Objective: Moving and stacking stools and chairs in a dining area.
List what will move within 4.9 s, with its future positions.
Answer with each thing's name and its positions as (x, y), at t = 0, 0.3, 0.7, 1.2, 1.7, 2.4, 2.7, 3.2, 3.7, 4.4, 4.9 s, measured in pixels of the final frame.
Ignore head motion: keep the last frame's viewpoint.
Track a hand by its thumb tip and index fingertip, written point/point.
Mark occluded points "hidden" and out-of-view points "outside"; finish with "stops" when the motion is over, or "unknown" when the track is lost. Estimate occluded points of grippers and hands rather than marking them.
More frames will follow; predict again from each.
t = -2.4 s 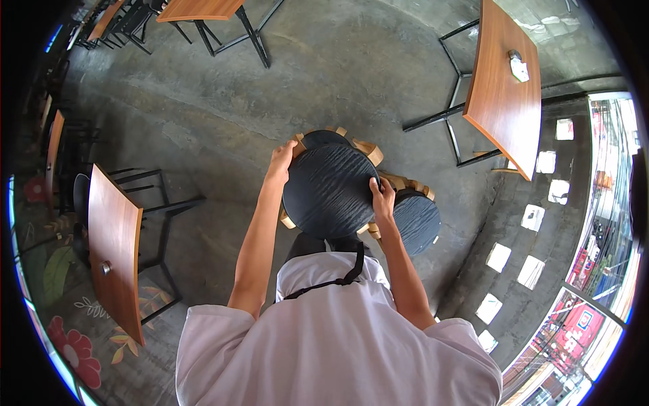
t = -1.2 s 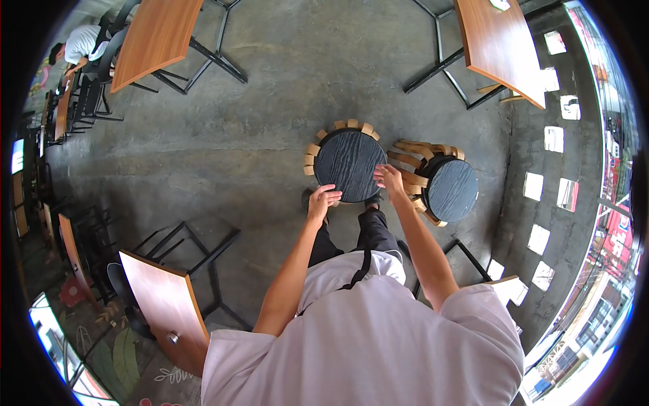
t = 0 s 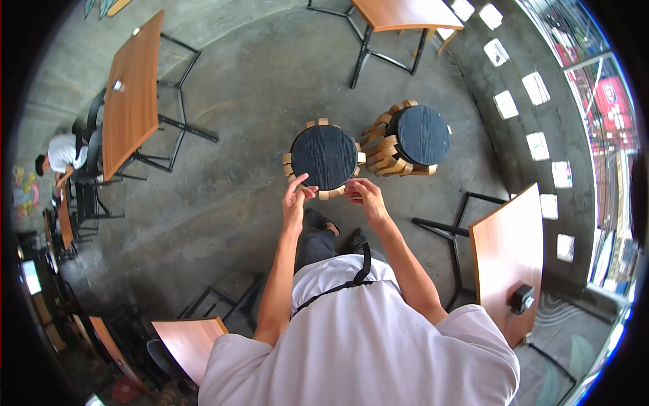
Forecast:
left hand: (306, 187)/(307, 175) (369, 206)/(373, 194) (426, 211)/(435, 208) (469, 188)/(475, 195) (484, 164)/(490, 173) (525, 183)/(526, 187) (532, 191)/(532, 195) (539, 177)/(538, 183) (565, 167)/(564, 174) (568, 202)/(567, 200) (560, 244)/(561, 236)
right hand: (357, 182)/(348, 182) (411, 213)/(403, 210) (458, 241)/(453, 235) (478, 239)/(475, 233) (496, 229)/(493, 224) (515, 235)/(513, 229) (515, 238)/(514, 232) (523, 224)/(522, 220) (555, 206)/(552, 207) (562, 224)/(559, 226) (551, 241)/(548, 244)

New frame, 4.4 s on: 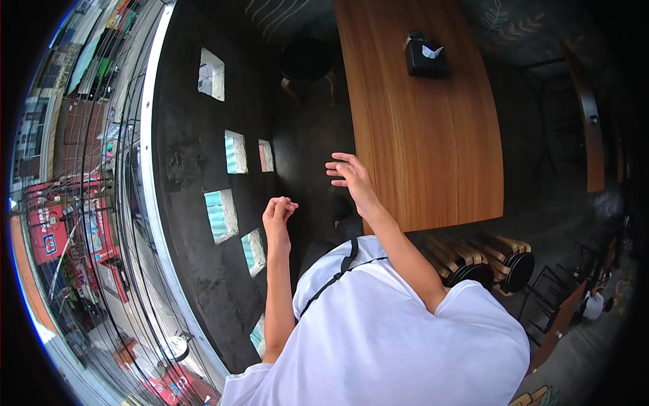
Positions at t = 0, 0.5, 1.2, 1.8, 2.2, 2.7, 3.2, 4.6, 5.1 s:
round black stool with bent wooden legs: (306, 61) (306, 61) (306, 61) (304, 76) (305, 83) (316, 98) (285, 107) (392, 354) (447, 341)
left hand: (282, 197)/(288, 201) (325, 110)/(320, 127) (294, 78)/(295, 77) (285, 60)/(275, 68) (280, 56)/(274, 67) (300, 89)/(297, 97) (261, 98)/(257, 104) (426, 350)/(426, 332) (488, 318)/(482, 308)
right hand: (341, 163)/(335, 156) (387, 142)/(384, 135) (350, 53)/(359, 38) (342, 47)/(351, 33) (338, 43)/(347, 31) (347, 45)/(354, 31) (345, 80)/(345, 68) (383, 371)/(391, 373) (430, 362)/(429, 359)

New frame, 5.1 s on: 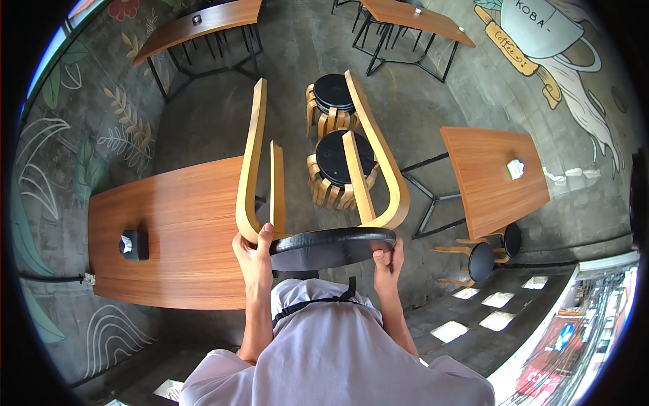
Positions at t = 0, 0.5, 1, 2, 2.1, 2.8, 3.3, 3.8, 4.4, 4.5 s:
round black stool with bent wooden legs: (331, 247) (311, 174) (293, 128) (322, 59) (326, 58) (339, 49) (345, 61) (343, 69) (338, 83) (342, 85)
left hand: (268, 223)/(267, 227) (261, 151)/(260, 163) (248, 105)/(252, 119) (320, 40)/(321, 46) (326, 40)/(329, 45) (351, 45)/(349, 48) (360, 56)/(355, 58) (363, 65)/(356, 67) (329, 83)/(334, 84) (319, 88)/(322, 91)
right hand: (377, 249)/(384, 241) (357, 179)/(362, 172) (336, 138)/(340, 138) (352, 93)/(354, 103) (352, 94)/(355, 104) (354, 80)/(350, 88) (354, 93)/(350, 101) (343, 102)/(337, 109) (331, 111)/(329, 113) (331, 110)/(331, 110)

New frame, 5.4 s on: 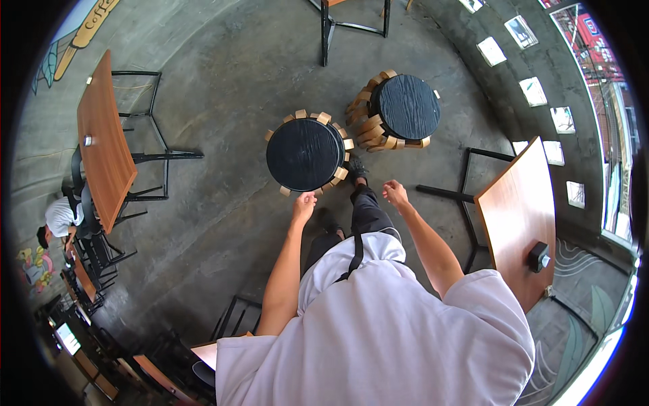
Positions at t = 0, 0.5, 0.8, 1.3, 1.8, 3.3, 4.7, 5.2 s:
left hand: (312, 194)/(313, 193) (286, 260)/(289, 259) (291, 223)/(288, 214) (332, 203)/(315, 168) (346, 210)/(348, 186) (385, 144)/(387, 177) (375, 83)/(373, 90) (408, 78)/(410, 85)
right hand: (385, 185)/(383, 185) (386, 233)/(386, 230) (371, 219)/(393, 190) (391, 207)/(423, 163) (391, 208)/(418, 161) (467, 154)/(468, 119) (448, 56)/(436, 40) (451, 26)/(430, 15)

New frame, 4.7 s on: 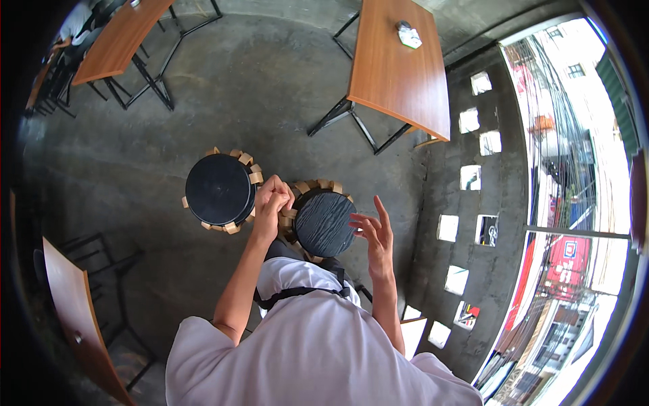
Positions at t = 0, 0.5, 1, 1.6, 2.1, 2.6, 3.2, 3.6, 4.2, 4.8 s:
left hand: (287, 196)/(282, 199) (316, 212)/(314, 218) (396, 226)/(395, 236) (380, 245)/(380, 260) (342, 262)/(345, 266) (399, 242)/(397, 247) (472, 206)/(469, 209) (478, 184)/(476, 186) (480, 119)/(478, 123) (456, 100)/(456, 104)
right hand: (367, 220)/(376, 198) (402, 196)/(398, 174) (432, 187)/(423, 171) (426, 213)/(418, 191) (409, 237)/(403, 213) (456, 214)/(449, 194) (500, 191)/(494, 177) (506, 184)/(501, 172) (509, 134)/(505, 128) (487, 104)/(482, 99)

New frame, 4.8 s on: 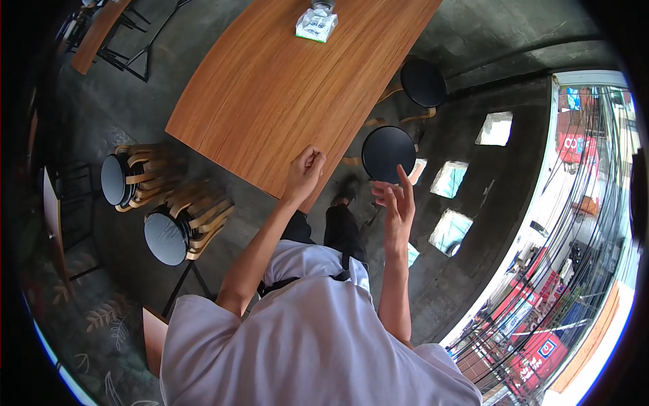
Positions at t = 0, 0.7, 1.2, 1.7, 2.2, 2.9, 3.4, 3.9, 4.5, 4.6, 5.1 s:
round black stool with bent wooden legs: (388, 154) (388, 154) (391, 153) (386, 158) (396, 177) (396, 293) (318, 361) (251, 380) (207, 366) (192, 359) (148, 337)
left hand: (324, 154)/(321, 163) (367, 120)/(371, 95) (360, 121)/(368, 98) (360, 122)/(368, 100) (368, 118)/(373, 97) (317, 244)/(330, 240) (246, 314)/(261, 293) (222, 382)/(216, 369) (207, 379)/(202, 369) (191, 376)/(187, 365) (147, 356)/(145, 346)
right hand: (389, 186)/(400, 167) (402, 168)/(406, 165) (382, 134)/(390, 129) (372, 131)/(375, 123) (396, 154)/(402, 142) (452, 267)/(466, 253) (426, 357)/(443, 332) (260, 344)/(247, 318) (180, 316)/(174, 305) (167, 306)/(161, 293) (137, 283)/(134, 267)

